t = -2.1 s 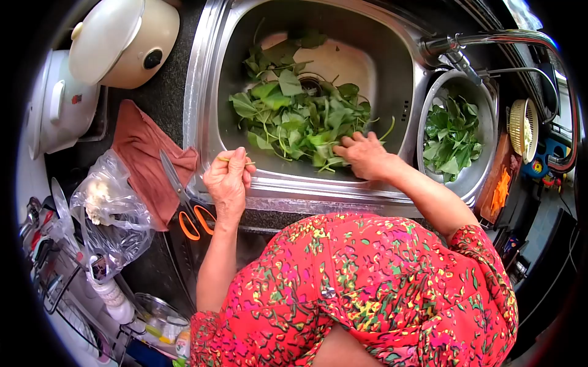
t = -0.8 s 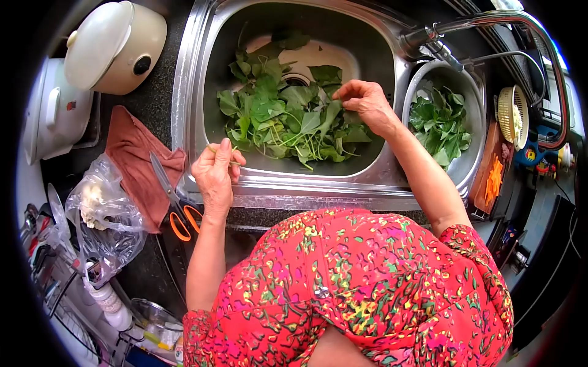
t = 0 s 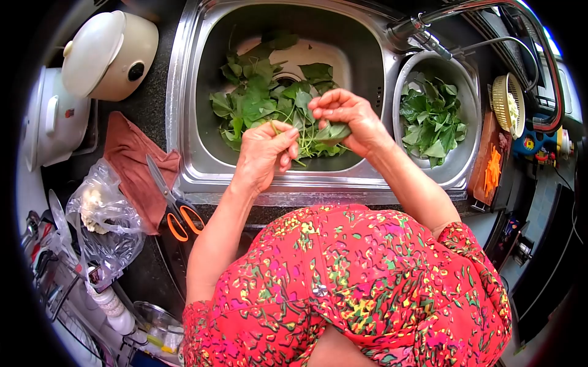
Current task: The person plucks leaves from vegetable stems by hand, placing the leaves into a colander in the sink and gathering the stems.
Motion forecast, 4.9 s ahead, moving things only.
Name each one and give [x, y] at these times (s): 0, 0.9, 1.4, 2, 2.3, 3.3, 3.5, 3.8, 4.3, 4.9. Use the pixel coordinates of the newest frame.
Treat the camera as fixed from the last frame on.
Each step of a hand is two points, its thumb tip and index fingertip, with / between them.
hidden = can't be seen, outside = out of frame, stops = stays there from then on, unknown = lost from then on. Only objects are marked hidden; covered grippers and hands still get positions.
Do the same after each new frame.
small bunch of bare green stems: [278, 131] [261, 149] [235, 151] [267, 129] [224, 129] [293, 140] [301, 148] [303, 154] [213, 197] [215, 190]
handful of plucked green leaves: [333, 133] hidden hidden [325, 154] hidden hidden hidden hidden hidden [296, 122]
left hand: [293, 130]/[294, 132] [271, 143]/[274, 150] [230, 131]/[240, 144] [285, 128]/[283, 135] [230, 120]/[233, 130] [314, 140]/[310, 140] [319, 145]/[313, 148] [319, 157]/[312, 164] [215, 187]/[224, 181] [235, 184]/[234, 191]
right hand: [326, 112]/[323, 102] [282, 156]/[284, 154] [313, 130]/[314, 127] [294, 136]/[290, 143] [309, 131]/[310, 125] [349, 139]/[343, 142] [330, 166]/[323, 162] [326, 164]/[328, 162] [352, 122]/[351, 115] [303, 120]/[302, 113]

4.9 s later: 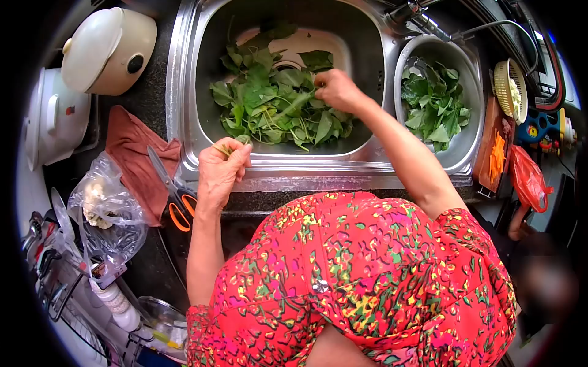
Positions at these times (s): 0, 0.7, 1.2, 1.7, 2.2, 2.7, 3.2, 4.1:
small bunch of bare green stems: [228, 151] [264, 125] [273, 114] [249, 118] [247, 140] [222, 150] [234, 145] [258, 148]
handful of plucked green leaves: [311, 95] [366, 102] [333, 143] [362, 119] [298, 170] [329, 139] [359, 111] [295, 135]
left hand: [249, 146]/[247, 154] [287, 128]/[290, 125] [295, 113]/[293, 118] [273, 107]/[266, 118] [274, 138]/[269, 144] [225, 140]/[226, 143] [243, 147]/[251, 134] [275, 143]/[273, 149]
right hand: [318, 93]/[317, 87] [358, 77]/[353, 102] [315, 111]/[308, 140] [337, 108]/[332, 98] [280, 151]/[278, 149] [324, 106]/[329, 95] [340, 93]/[342, 94] [293, 128]/[295, 127]

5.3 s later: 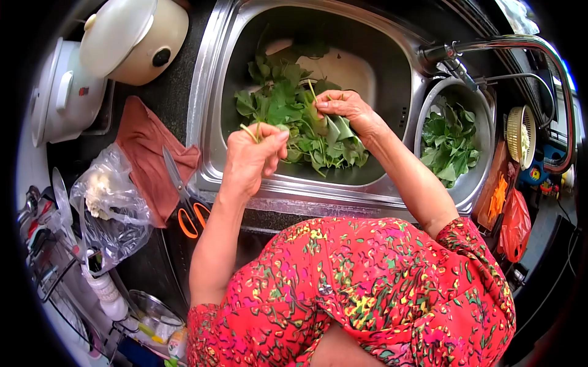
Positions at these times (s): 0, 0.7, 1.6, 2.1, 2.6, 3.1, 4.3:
pile of leafy green vegetable stalks: [294, 115] [294, 115] [294, 115] [294, 115] [294, 115] [313, 126] [316, 142]
small bunch of bare green stems: [255, 135] [257, 172] [240, 190] [242, 188] [244, 186] [254, 188] [253, 191]
handful of plucked green leaves: [337, 128] [323, 177] [371, 130] [385, 132] hidden hidden hidden
left hand: [284, 131]/[282, 137] [271, 173]/[270, 179] [243, 184]/[255, 164] [249, 181]/[256, 172] [255, 183]/[260, 165] [263, 186]/[271, 185] [257, 181]/[265, 187]
right hand: [320, 104]/[315, 107] [295, 145]/[302, 144] [378, 143]/[376, 121] [382, 134]/[383, 127] [339, 110]/[338, 103] [326, 63]/[327, 53] [331, 112]/[330, 108]

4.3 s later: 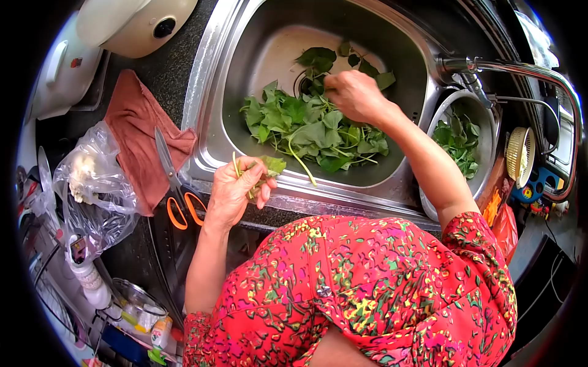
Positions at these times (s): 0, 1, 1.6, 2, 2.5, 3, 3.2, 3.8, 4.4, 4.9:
pile of leafy green vegetable stalks: [312, 127] [309, 107] [309, 107] [309, 107] [309, 107] [309, 107] [309, 107] [309, 107] [315, 120] [300, 129]
small bunch of bare green stems: [252, 174] [288, 132] [256, 121] [271, 138] [245, 133] [259, 131] [282, 127] hidden hidden hidden
handful of plucked green leaves: hidden [374, 138] [362, 127] [312, 159] [357, 141] [399, 126] [419, 138] hidden hidden hidden
left hand: [257, 164]/[264, 170] [319, 141]/[315, 127] [278, 118]/[279, 123] [293, 136]/[293, 137] [250, 123]/[256, 119] [253, 109]/[261, 113] [268, 97]/[290, 113] [291, 124]/[288, 91] [326, 90]/[320, 71] [314, 133]/[285, 107]
right hand: [333, 97]/[331, 93] [355, 110]/[349, 110] [349, 119]/[347, 117] [304, 151]/[307, 147] [345, 99]/[340, 91] [426, 90]/[389, 92] [457, 114]/[419, 108] [473, 139]/[470, 134] [336, 77]/[347, 60] [307, 128]/[316, 128]

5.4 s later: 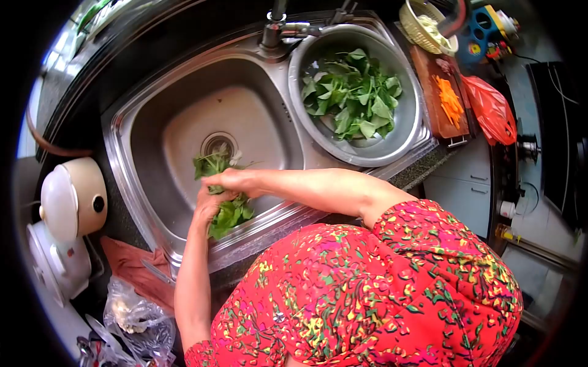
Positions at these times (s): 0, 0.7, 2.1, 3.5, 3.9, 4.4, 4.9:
pile of leafy green vegetable stalks: [223, 193] [203, 192] [199, 194] [200, 196] [198, 190] [196, 192] [192, 192]
heap of plucked green leaves: [352, 95] [349, 97] [341, 89] [342, 102] stops
left hand: [235, 194]/[222, 181] [198, 195]/[193, 182] [199, 199]/[194, 186] [194, 203]/[193, 191] [187, 197]/[188, 185] [187, 187]/[185, 178] [185, 190]/[179, 182]
right hand: [204, 181]/[209, 190] [349, 80]/[369, 64] [339, 125]/[330, 95] [386, 77]/[385, 74] [226, 144]/[224, 140] [198, 184]/[181, 171] [198, 178]/[180, 160]

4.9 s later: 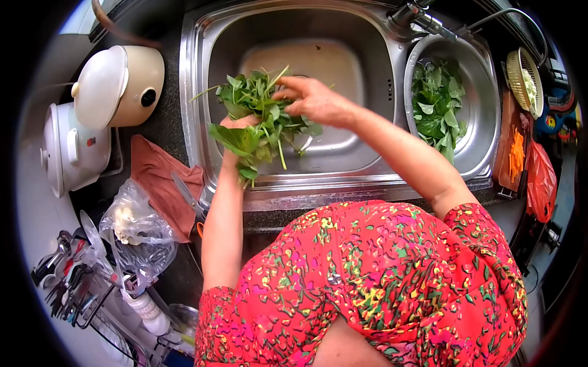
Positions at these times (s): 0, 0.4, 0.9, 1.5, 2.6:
pile of leafy green vegetable stalks: [259, 121] [232, 117] [228, 150] [232, 147] [295, 129]
left hand: [260, 117]/[256, 106] [225, 113]/[230, 105] [206, 148]/[219, 142] [224, 142]/[227, 135] [291, 115]/[299, 107]
right hand: [291, 110]/[275, 85] [318, 129]/[314, 125] [283, 114]/[282, 112] [266, 60]/[262, 56] [319, 100]/[320, 101]

